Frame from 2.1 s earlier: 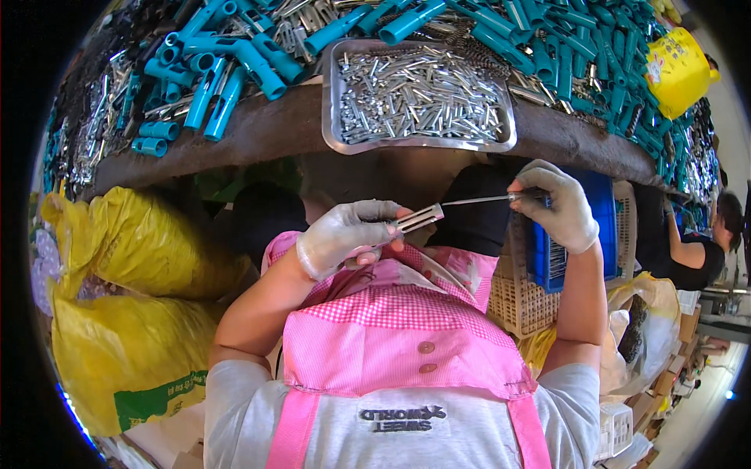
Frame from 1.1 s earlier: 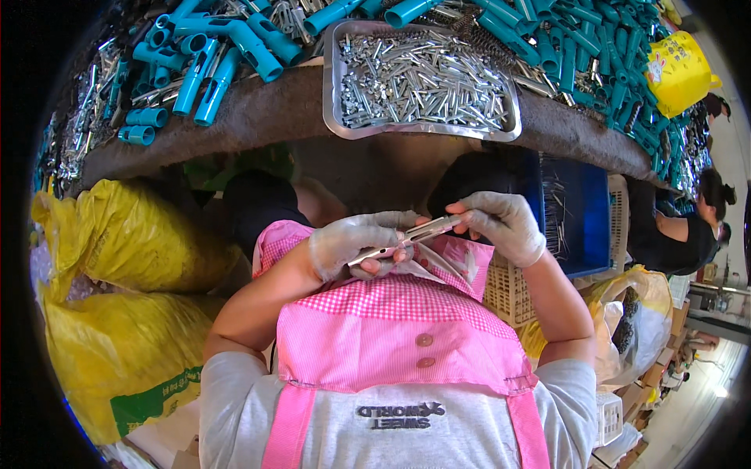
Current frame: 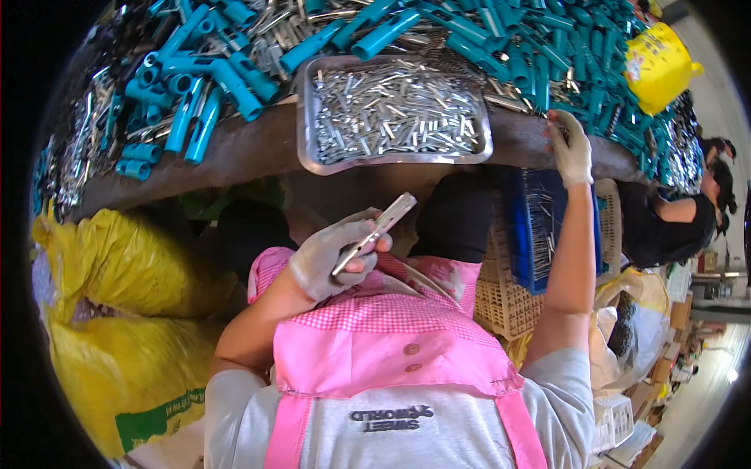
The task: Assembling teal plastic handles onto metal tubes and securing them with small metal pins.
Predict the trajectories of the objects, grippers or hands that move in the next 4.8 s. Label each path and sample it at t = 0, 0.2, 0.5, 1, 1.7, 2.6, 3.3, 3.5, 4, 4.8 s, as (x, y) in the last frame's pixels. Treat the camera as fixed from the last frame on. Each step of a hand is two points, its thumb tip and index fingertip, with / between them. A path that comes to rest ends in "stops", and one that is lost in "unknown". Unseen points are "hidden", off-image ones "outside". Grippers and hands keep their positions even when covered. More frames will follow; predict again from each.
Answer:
slotted metal tube: (375, 233) (380, 233) (375, 237) (382, 243) (387, 243) (389, 245) (388, 251) (381, 262) (383, 222) (358, 269)
teal slotted plastic sleeve: (542, 84) (542, 84) (542, 84) (542, 84) (542, 84) (542, 84) (542, 84) (542, 84) (541, 85) (406, 248)
left hand: (367, 226)/(382, 220) (374, 227)/(388, 223) (373, 237)/(387, 226) (384, 240)/(395, 226) (386, 245)/(399, 235) (385, 251)/(396, 238) (376, 244)/(387, 241) (384, 250)/(387, 240) (368, 223)/(372, 225) (363, 256)/(376, 249)
right hand: (547, 127)/(548, 114) (495, 164)/(485, 146) (453, 187)/(444, 182) (413, 232)/(409, 220) (416, 235)/(412, 223) (410, 235)/(409, 223) (427, 204)/(416, 208) (399, 236)/(390, 232) (533, 96)/(543, 94) (457, 207)/(452, 166)

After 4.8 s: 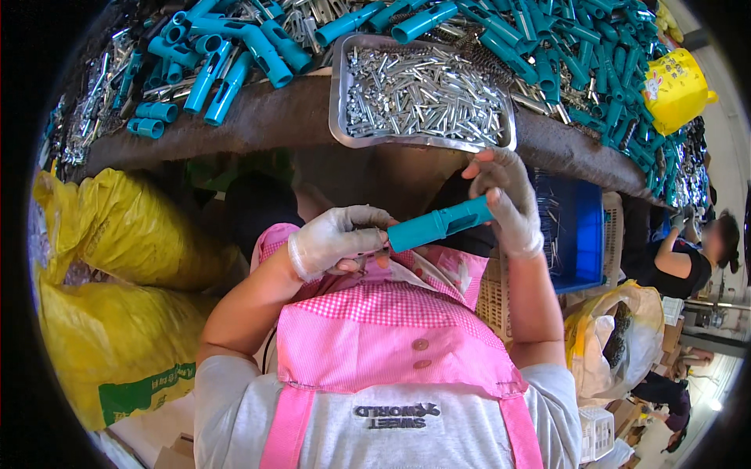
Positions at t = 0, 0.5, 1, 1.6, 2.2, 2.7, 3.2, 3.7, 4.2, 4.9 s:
slotted metal tube: (375, 246) (353, 263) hidden hidden hidden hidden (315, 255) (320, 259) (325, 249) (319, 247)
teal slotted plastic sleeve: (439, 224) (396, 245) (373, 237) (354, 190) (372, 199) (321, 194) (310, 172) (315, 178) (320, 169) (329, 158)
left hand: (384, 233)/(395, 229) (390, 224)/(401, 238) (370, 231)/(384, 232) (338, 195)/(360, 200) (363, 217)/(371, 199) (314, 210)/(322, 196) (297, 170)/(324, 177) (305, 175)/(331, 180) (306, 167)/(329, 169) (326, 176)/(334, 156)
right hand: (485, 194)/(483, 154) (423, 201)/(410, 207) (389, 194)/(380, 195) (406, 168)/(391, 159) (383, 207)/(376, 192) (349, 184)/(345, 175) (395, 92)/(399, 87) (383, 94)/(381, 84) (359, 151)/(360, 139) (344, 173)/(349, 165)

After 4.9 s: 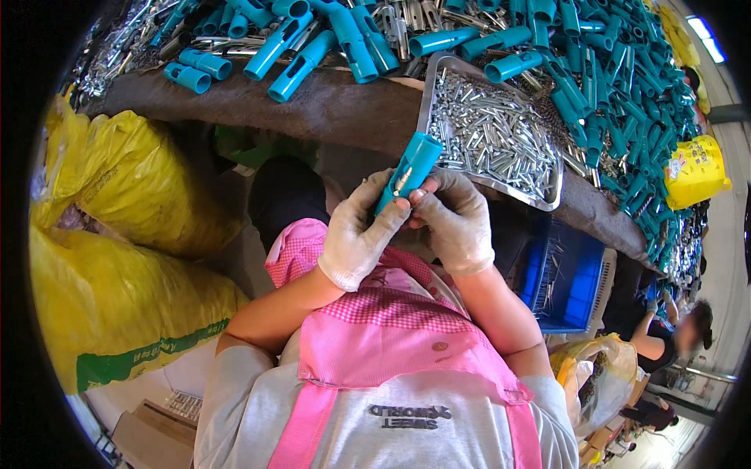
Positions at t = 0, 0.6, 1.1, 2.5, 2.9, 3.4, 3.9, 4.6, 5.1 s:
slotted metal tube: (370, 262) (364, 259) (359, 289) (319, 248) (295, 241) hidden hidden hidden hidden
teal slotted plastic sleeve: (407, 178) (372, 175) (402, 193) (317, 169) (302, 177) (366, 166) (384, 236) (413, 239) (439, 201)
black grip sleeve: hidden hidden hidden hidden outside (430, 133) (416, 216) (441, 232) (423, 213)
left hand: (403, 198)/(407, 175) (355, 163)/(394, 161) (390, 180)/(437, 192) (302, 160)/(335, 160) (298, 185)/(308, 177) (359, 198)/(345, 164) (403, 252)/(408, 198) (440, 259)/(444, 210) (437, 238)/(433, 200)
right hand: (415, 196)/(421, 190) (464, 114)/(465, 108) (420, 210)/(421, 201) outside outside (450, 148)/(436, 110) (440, 217)/(426, 185) (488, 241)/(485, 227) (548, 31)/(553, 36)

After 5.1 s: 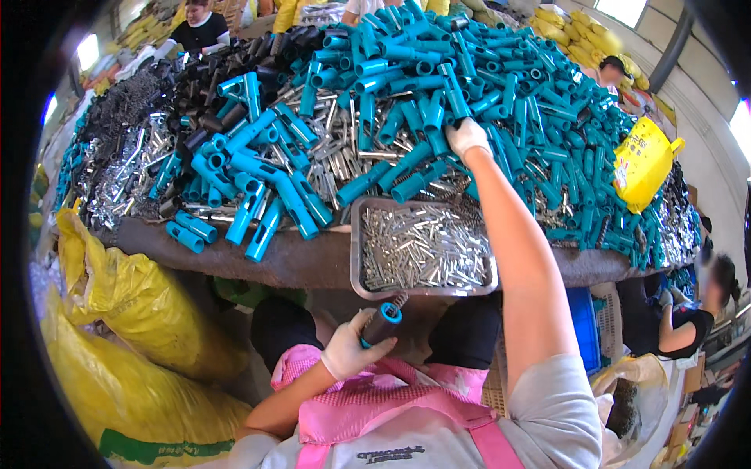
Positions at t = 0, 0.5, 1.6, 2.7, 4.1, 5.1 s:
teal slotted plastic sleeve: (388, 314) (375, 311) hidden hidden hidden (396, 342)
black grip sleeve: (378, 327) (364, 325) (379, 396) (377, 376) (364, 358) hidden
coil spring: (400, 300) (384, 301) hidden hidden hidden hidden
teal angled handle: hidden (473, 123) (420, 369) (431, 366) (431, 341) hidden
left hand: (393, 343)/(384, 315) (379, 340)/(369, 316) (372, 420)/(392, 406) (370, 383)/(372, 358) (357, 374)/(360, 349) (399, 339)/(401, 324)
right hand: (452, 127)/(460, 126) (470, 127)/(472, 131) (427, 371)/(418, 371) (451, 337)/(423, 318) (429, 355)/(413, 353) (563, 196)/(569, 194)

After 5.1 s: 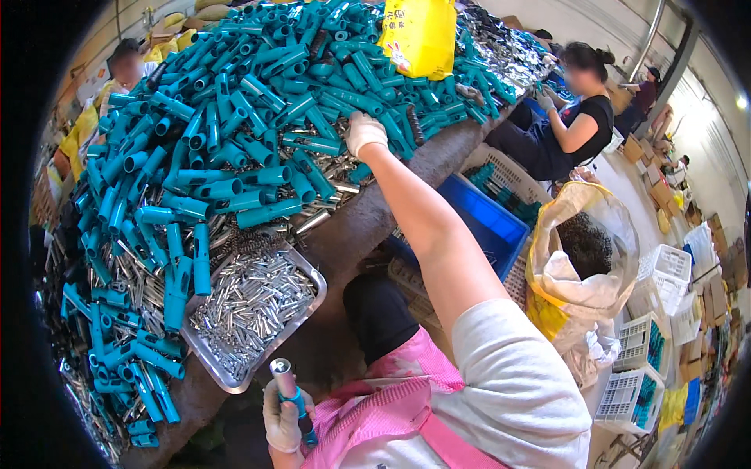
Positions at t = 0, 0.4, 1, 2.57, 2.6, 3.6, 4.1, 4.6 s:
slotted metal tube: (284, 378) (306, 377) (317, 410) (321, 403) (325, 401) (317, 412) (334, 403) (321, 399)
teal slotted plastic sleeve: (296, 402) (298, 397) (303, 431) hidden hidden hidden hidden hidden
black grip sleeve: hidden hidden hidden (278, 449) (277, 447) (262, 458) (268, 441) (272, 449)
teal angled handle: hidden hidden (276, 457) (262, 457) (257, 455) (235, 463) (235, 450) (247, 461)
small metal end fitting: hidden (302, 317) (315, 396) (335, 388) (341, 383) hidden hidden hidden
left hand: (288, 405)/(292, 380) (308, 401)/(310, 383) (321, 434)/(316, 413) (326, 417)/(317, 401) (326, 415)/(313, 398) (312, 426)/(300, 414) (323, 421)/(313, 410) (318, 415)/(306, 404)
right hand: (350, 128)/(356, 121) (315, 316)/(292, 308) (334, 400)/(313, 412) (337, 395)/(328, 388) (341, 393)/(336, 385) (332, 411)/(337, 398) (347, 402)/(370, 399) (335, 397)/(330, 382)

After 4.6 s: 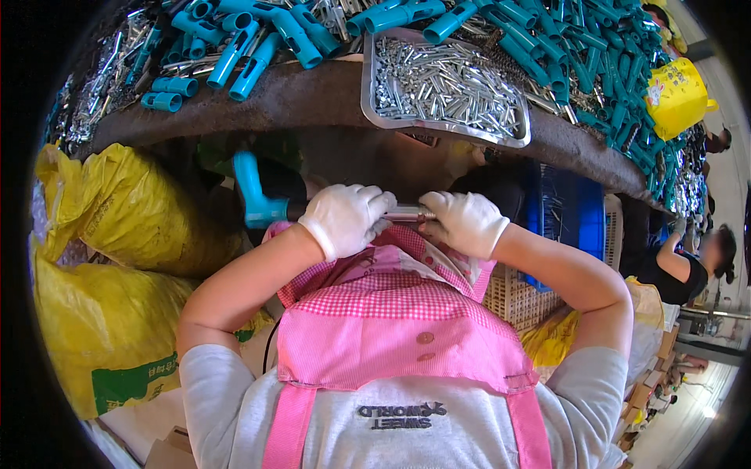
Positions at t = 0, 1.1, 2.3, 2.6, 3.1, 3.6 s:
slotted metal tube: (405, 213) (397, 220) (404, 226) (411, 228) (291, 160) hidden
black grip sleeve: (297, 211) (294, 223) (303, 228) (312, 223) (364, 189) (397, 234)
teal angled handle: (256, 199) (253, 213) (256, 219) (259, 210) (379, 195) (422, 245)
left hand: (383, 223)/(385, 203) (381, 232)/(382, 212) (391, 236)/(398, 217) (392, 236)/(401, 214) (306, 171)/(308, 149) (382, 235)/(381, 228)
right hand: (420, 224)/(427, 209) (414, 230)/(422, 212) (407, 239)/(420, 227) (419, 240)/(430, 224) (405, 267)/(400, 214) (407, 253)/(414, 230)

